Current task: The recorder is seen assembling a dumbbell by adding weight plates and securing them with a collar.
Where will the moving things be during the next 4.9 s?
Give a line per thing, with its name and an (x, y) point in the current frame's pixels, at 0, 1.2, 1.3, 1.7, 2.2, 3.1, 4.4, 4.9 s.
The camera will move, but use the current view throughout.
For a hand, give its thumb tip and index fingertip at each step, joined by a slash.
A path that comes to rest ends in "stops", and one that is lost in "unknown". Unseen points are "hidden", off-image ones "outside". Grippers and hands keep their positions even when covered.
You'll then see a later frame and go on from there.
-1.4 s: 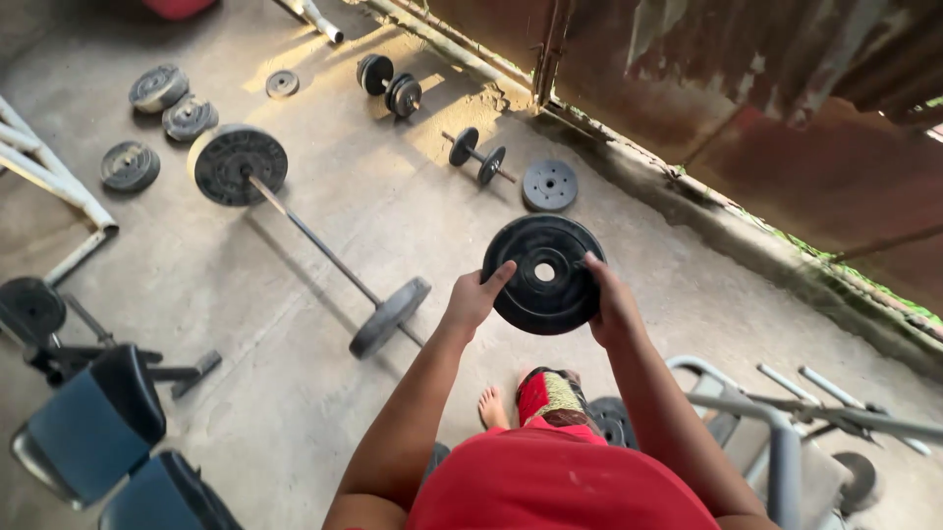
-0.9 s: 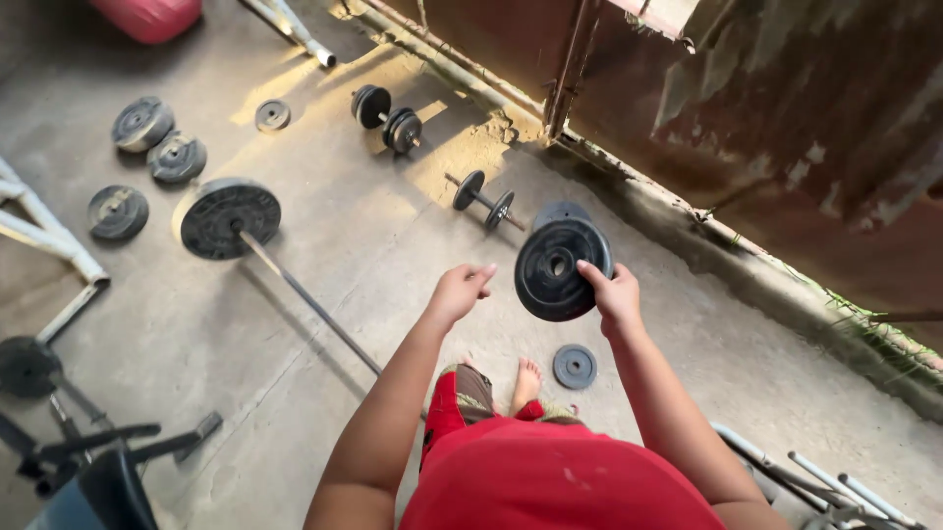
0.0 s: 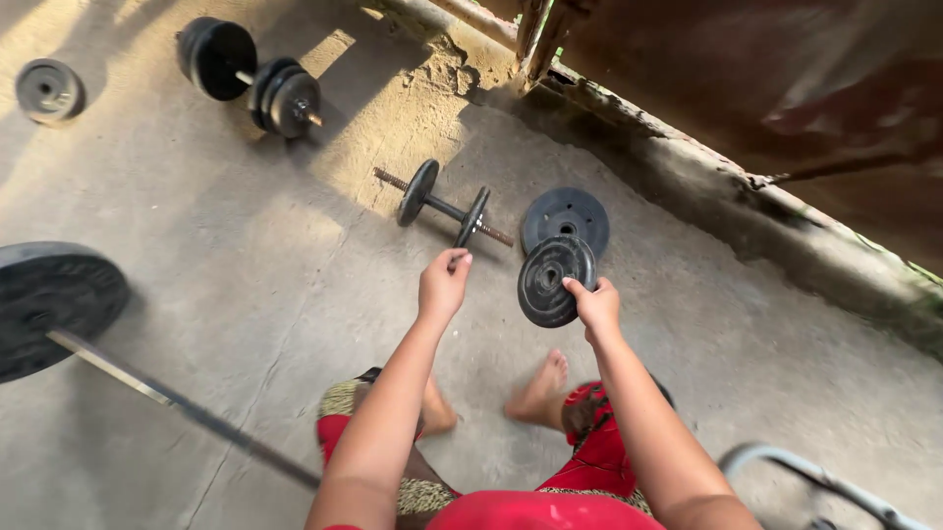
black weight plate: (556, 280) (514, 277) (511, 276) (490, 267) (487, 266) (524, 280) (512, 288) (512, 288)
dumbbell bar with two plates: (443, 208) (449, 228) stops
chrome star collar nut: (480, 224) (486, 245) stops
right hand: (568, 280)/(578, 285) (525, 261)/(543, 264) (523, 260)/(539, 266) (501, 253)/(514, 262) (494, 255)/(510, 257) (551, 275)/(569, 268) (504, 231)/(495, 228) (507, 227)/(496, 220)

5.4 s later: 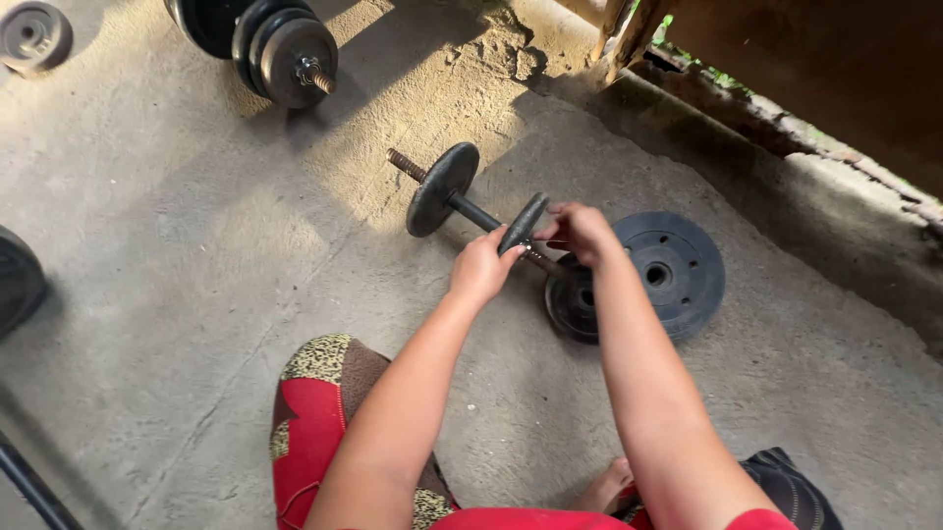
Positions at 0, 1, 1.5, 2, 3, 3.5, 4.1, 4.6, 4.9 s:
dumbbell bar with two plates: (476, 213) (473, 197) (492, 189) (484, 193) (480, 180) (482, 186) (477, 201) (590, 193) (590, 193)
chrome star collar nut: (529, 247) (527, 248) (524, 249) (522, 249) (519, 250) (519, 249) (510, 248) (531, 246) (557, 245)
left hand: (523, 248)/(504, 225) (519, 249)/(501, 226) (515, 248)/(495, 223) (511, 246)/(493, 222) (507, 244)/(489, 219) (505, 243)/(487, 219) (508, 260)/(503, 272) (504, 266)/(510, 276) (547, 244)/(549, 255)
right hand: (560, 212)/(547, 207) (571, 196)/(551, 214) (577, 190)/(548, 208) (576, 195)/(544, 209) (565, 199)/(544, 212) (553, 200)/(535, 221) (530, 202)/(518, 223) (583, 178)/(562, 196) (566, 200)/(555, 219)

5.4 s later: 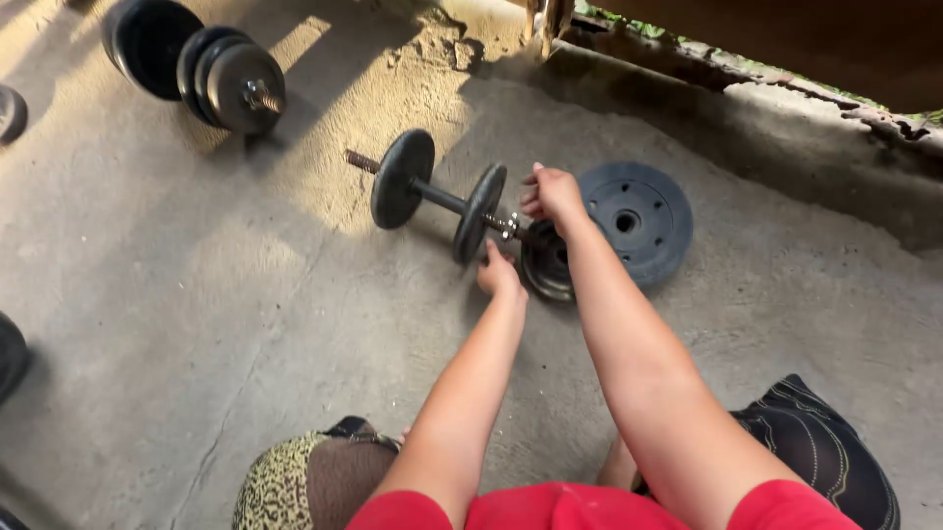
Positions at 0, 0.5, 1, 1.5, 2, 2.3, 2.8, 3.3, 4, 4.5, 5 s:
chrome star collar nut: (511, 225) (517, 224) (516, 215) (523, 216) (522, 220) (524, 216) (530, 221) (530, 227) (532, 229) (536, 228) (540, 224)
left hand: (489, 242)/(501, 253) (504, 252)/(510, 256) (507, 252)/(500, 250) (517, 250)/(516, 255) (513, 232)/(509, 238) (510, 222)/(503, 233) (514, 233)/(503, 237) (504, 237)/(508, 243) (514, 231)/(521, 243) (512, 243)/(517, 251) (518, 256)/(514, 258)
right hand: (539, 164)/(524, 182) (550, 160)/(526, 183) (566, 152)/(531, 179) (558, 154)/(531, 180) (544, 166)/(527, 187) (536, 176)/(535, 190) (542, 177)/(536, 191) (559, 168)/(544, 189) (565, 166)/(544, 189) (583, 158)/(554, 178) (585, 160)/(562, 175)

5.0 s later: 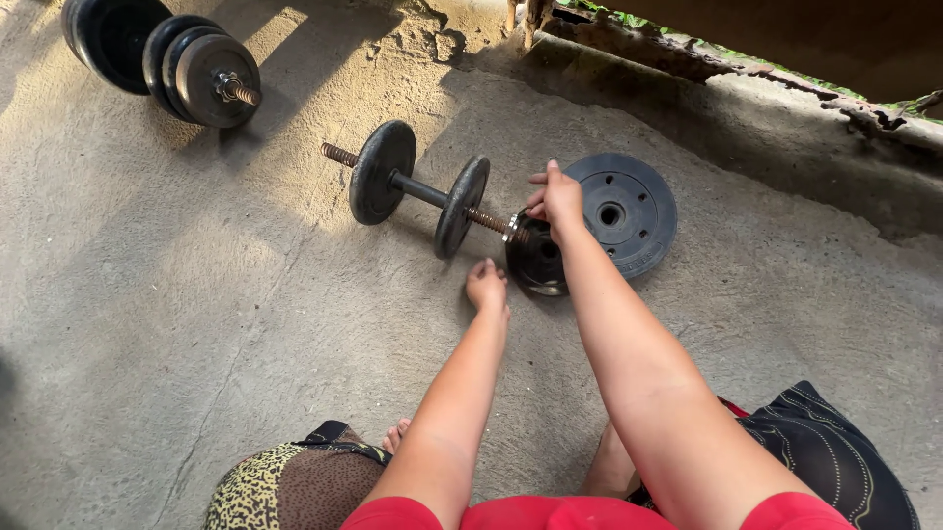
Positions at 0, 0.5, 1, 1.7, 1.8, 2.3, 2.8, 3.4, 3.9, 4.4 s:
left hand: (492, 259)/(488, 261) (495, 246)/(496, 244) (503, 237)/(499, 244) (496, 257)/(489, 256) (490, 262)/(486, 263) (494, 268)/(485, 268) (499, 258)/(496, 264) (505, 266)/(500, 271) (494, 259)/(500, 266) (507, 253)/(510, 261)
right hand: (552, 163)/(530, 179) (530, 174)/(515, 196) (519, 180)/(504, 208) (536, 162)/(513, 191) (538, 153)/(516, 178) (531, 162)/(514, 189) (526, 165)/(512, 188) (528, 160)/(517, 185) (527, 165)/(515, 184) (521, 172)/(515, 190)

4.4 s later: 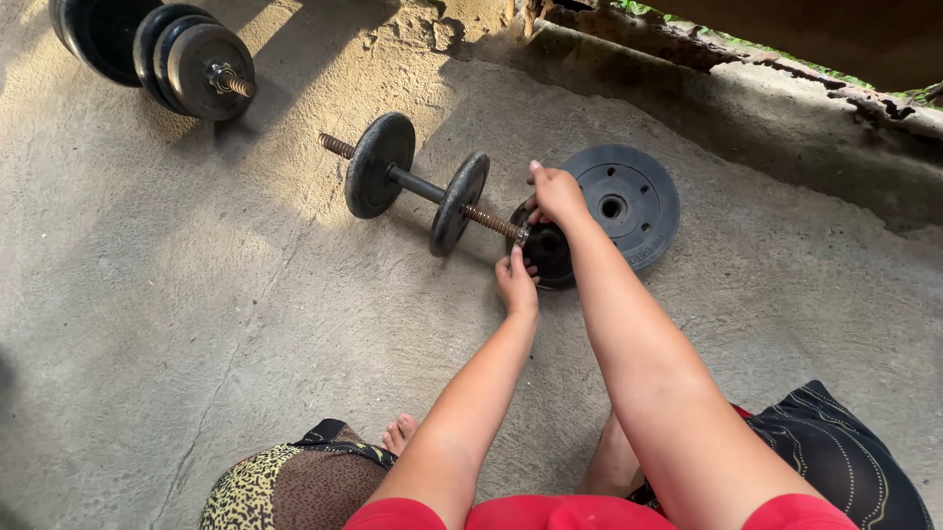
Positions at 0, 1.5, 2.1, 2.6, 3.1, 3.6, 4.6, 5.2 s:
chrome star collar nut: (523, 234) (517, 245) (517, 249) (514, 249) (514, 254) (517, 245) (516, 248) (519, 254)
left hand: (518, 246)/(520, 254) (500, 243)/(505, 244) (509, 241)/(512, 243) (507, 245)/(501, 249) (504, 241)/(502, 245) (517, 230)/(512, 232) (514, 236)/(513, 234) (519, 238)/(525, 243)
right hand: (534, 163)/(527, 181) (519, 192)/(529, 203) (519, 188)/(522, 206) (516, 191)/(523, 223) (510, 199)/(511, 218) (524, 179)/(516, 200) (517, 191)/(519, 211) (508, 215)/(511, 233)

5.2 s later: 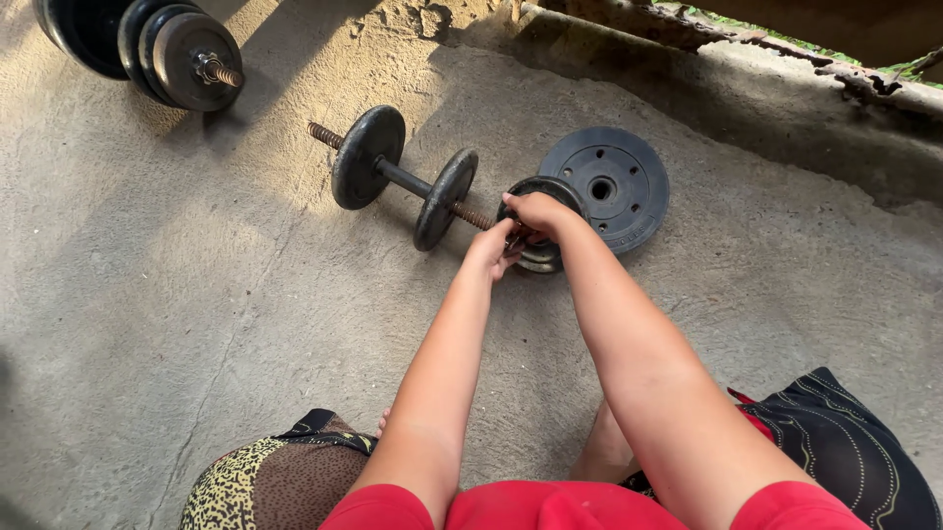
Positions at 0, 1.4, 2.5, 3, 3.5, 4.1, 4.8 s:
black weight plate: (541, 230) (541, 230) (537, 235) (538, 235) (523, 222) (504, 204) (498, 195)
chrome star collar nut: (516, 236) (515, 228) (494, 263) (487, 279) hidden hidden hidden
left hand: (515, 221)/(521, 226) (503, 213)/(511, 220) (504, 268)/(474, 250) (542, 268)/(525, 238) (520, 245)/(508, 221) (497, 241)/(487, 209) (505, 213)/(455, 167)
right hand: (504, 196)/(507, 215) (510, 184)/(524, 193) (548, 202)/(573, 203) (542, 196)/(554, 190) (529, 184)/(541, 173) (509, 175)/(530, 150) (493, 290)/(512, 265)

